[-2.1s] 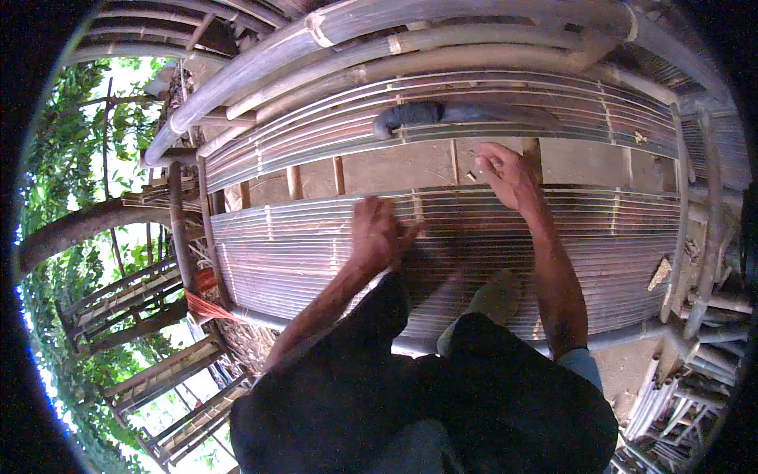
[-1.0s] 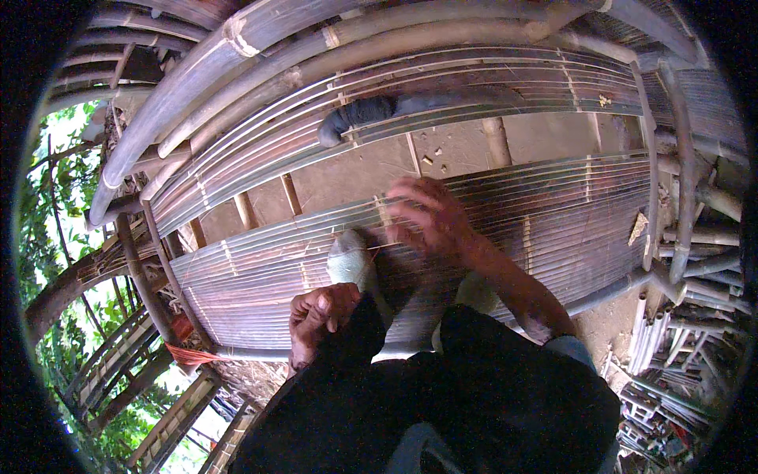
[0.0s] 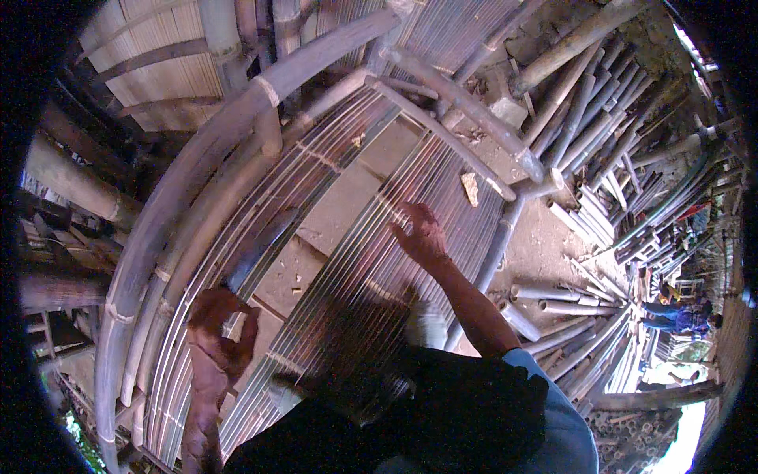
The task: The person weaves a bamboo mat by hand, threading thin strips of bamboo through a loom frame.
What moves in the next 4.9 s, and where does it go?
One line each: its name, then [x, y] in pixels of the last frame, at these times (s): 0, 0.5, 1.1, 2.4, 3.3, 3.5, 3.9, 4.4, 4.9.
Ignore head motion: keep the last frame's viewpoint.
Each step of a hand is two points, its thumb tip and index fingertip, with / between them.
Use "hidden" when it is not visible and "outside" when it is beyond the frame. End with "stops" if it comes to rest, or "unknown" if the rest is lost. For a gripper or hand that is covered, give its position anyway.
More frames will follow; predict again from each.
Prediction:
thin flexible binding strip: hidden [406, 223] [420, 243] [403, 230] [392, 189] [392, 186] [386, 184] [385, 189] [446, 201]
left hand: [248, 314]/[242, 312] [302, 303]/[295, 299] [442, 266]/[427, 241] [394, 253]/[393, 250] [378, 194]/[384, 193] [378, 196]/[385, 192] [375, 199]/[383, 192] [376, 197]/[384, 191] [371, 198]/[372, 200]
right hand: [392, 227]/[403, 203] [409, 219]/[410, 216] [418, 229]/[417, 231] [397, 198]/[385, 190] [400, 181]/[399, 179] [402, 173]/[397, 170] [395, 174]/[388, 168] [397, 180]/[387, 177] [544, 181]/[533, 179]

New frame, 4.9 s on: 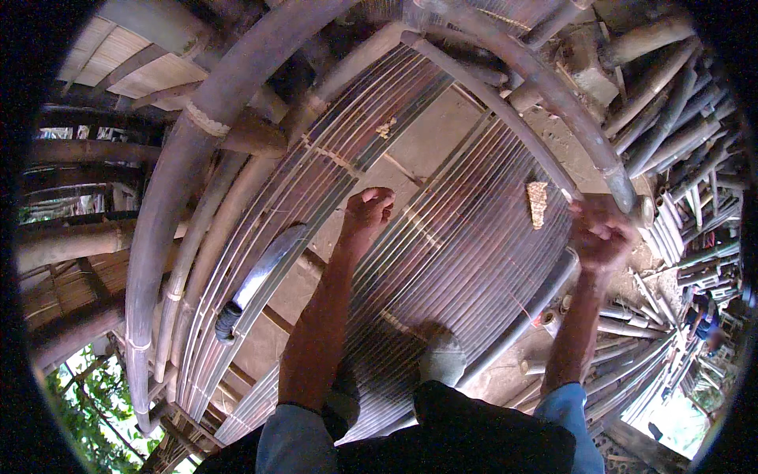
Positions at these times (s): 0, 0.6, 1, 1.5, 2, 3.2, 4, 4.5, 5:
machete with dark wrapped handle: [257, 277] [257, 277] [257, 277] [257, 277] [257, 277] [254, 280] [401, 231] [520, 215] hidden
thin flexible binding strip: [486, 219] [482, 239] [436, 201] [434, 199] [439, 227] [431, 248] [397, 275] hidden hidden
left hand: [392, 195]/[394, 194] [404, 177]/[411, 174] [405, 182]/[414, 181] [415, 201]/[421, 198] [421, 207]/[420, 203] [255, 298]/[242, 276] [391, 275]/[384, 269] [211, 319]/[209, 316] [224, 404]/[216, 398]
right hand: [623, 222]/[611, 215] [658, 344]/[668, 343] [480, 219]/[489, 199] [470, 195]/[457, 199] [475, 225]/[474, 232] [435, 268]/[435, 257] [427, 313]/[436, 275] [547, 270]/[552, 243] [330, 235]/[316, 222]

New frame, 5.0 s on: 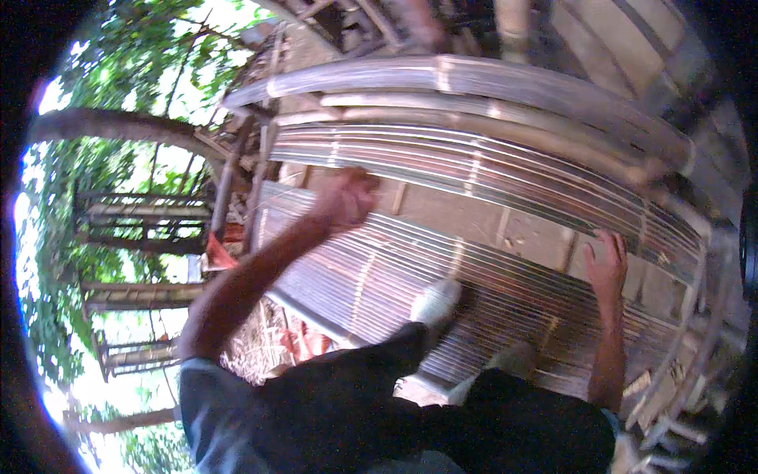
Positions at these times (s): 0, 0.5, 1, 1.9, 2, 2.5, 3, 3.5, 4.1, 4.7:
long narrow bamboo slat: [486, 199] [499, 205] [498, 227] [553, 261] [544, 260] [543, 260] [569, 269] [581, 269] stops
thin flexible binding strip: hidden hidden hidden hidden hidden hidden hidden [612, 326] [637, 324] [628, 276]
left hand: [379, 194]/[378, 182] [445, 200]/[450, 182] [448, 216]/[441, 207] [448, 225]/[447, 223] [440, 226]/[439, 224] [450, 234]/[447, 233] [443, 229]/[439, 232] [460, 219]/[467, 210] [617, 347]/[614, 345] [621, 271]/[618, 272]
right hand: [593, 250]/[602, 235] [583, 238]/[590, 229] [592, 265]/[604, 263] [599, 273]/[608, 276] [592, 272]/[601, 278] [613, 280]/[618, 280] [641, 299]/[646, 295] [613, 329]/[617, 332] [647, 321]/[646, 315] [637, 287]/[640, 276]

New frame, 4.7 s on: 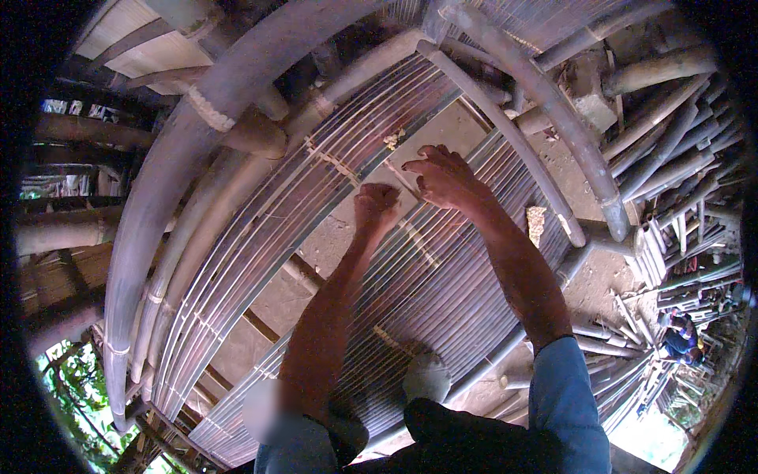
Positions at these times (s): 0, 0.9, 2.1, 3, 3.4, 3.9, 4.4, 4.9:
thin flexible binding strip: hidden hidden hidden hidden hidden [312, 340] [276, 353] [278, 304]
thin flexible binding strip: [403, 187] [505, 265] [439, 205] [486, 240] hidden hidden hidden hidden
left hand: [393, 193]/[392, 195] [391, 212]/[388, 214] [416, 202]/[429, 198] [385, 247]/[383, 232] [278, 355]/[263, 348] [294, 338]/[310, 343] [210, 455]/[211, 449] [272, 313]/[273, 308]
right hand: [419, 184]/[412, 171] [684, 348]/[680, 335] [473, 217]/[470, 220] [570, 265]/[571, 249] [587, 347]/[601, 334] [341, 315]/[339, 303] [290, 304]/[293, 296] [290, 305]/[283, 295]

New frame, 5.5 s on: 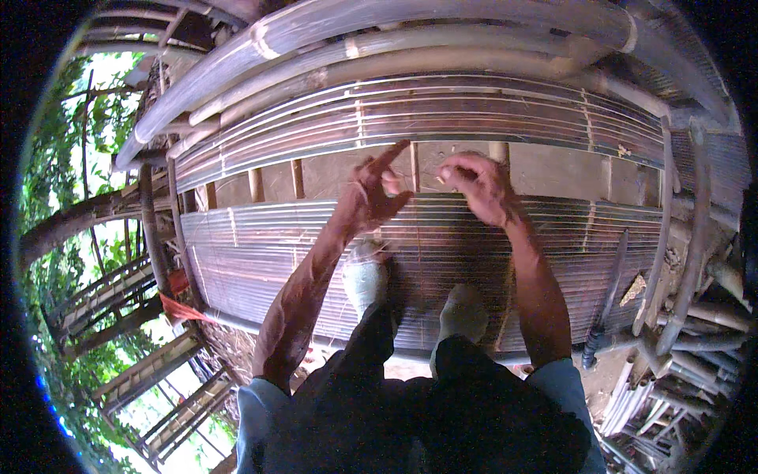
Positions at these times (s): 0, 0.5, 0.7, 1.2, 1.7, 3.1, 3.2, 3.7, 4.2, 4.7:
thin flexible binding strip: [420, 184] [381, 221] [380, 225] [409, 189] [419, 228] [304, 237] [308, 236] [301, 245] [264, 237] [331, 191]
left hand: [405, 194]/[402, 142] [236, 349]/[240, 356] [230, 354]/[227, 356] [403, 211]/[397, 203] [346, 269]/[354, 274] [289, 244]/[283, 256] [299, 231]/[288, 242] [278, 254]/[289, 255] [196, 284]/[192, 274] [315, 186]/[314, 186]
right hand: [446, 173]/[443, 172] [438, 173]/[437, 164] [432, 180]/[432, 162] [431, 190]/[438, 189] [437, 192]/[441, 182] [333, 201]/[350, 196] [332, 196]/[350, 193] [346, 199]/[364, 196] [337, 195]/[351, 184] [325, 196]/[327, 189]

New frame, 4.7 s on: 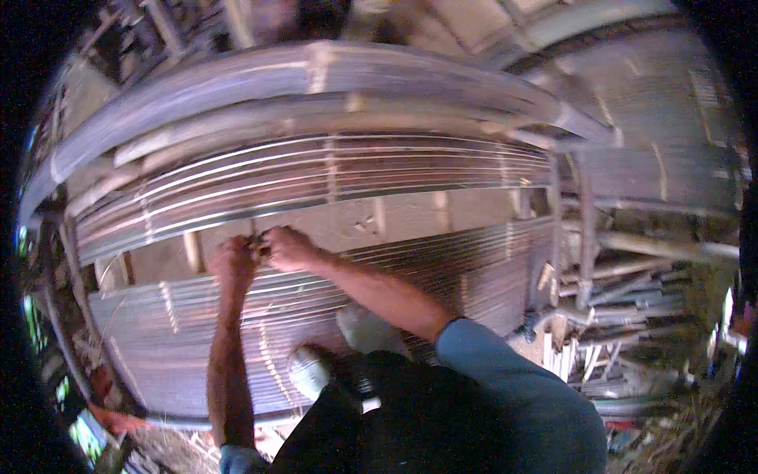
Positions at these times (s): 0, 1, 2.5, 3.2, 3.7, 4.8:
thin flexible binding strip: [258, 255] [215, 324] [258, 303] [214, 375] [226, 385] [284, 257]
left hand: [239, 252]/[237, 252] [190, 396]/[184, 394] [240, 325]/[243, 329] [204, 471]/[236, 473] [203, 455]/[235, 462] [137, 346]/[132, 340]
right hand: [256, 261]/[254, 253] [261, 239]/[265, 240] [265, 248]/[267, 256] [243, 322]/[237, 298] [237, 349]/[246, 340] [266, 227]/[271, 219]

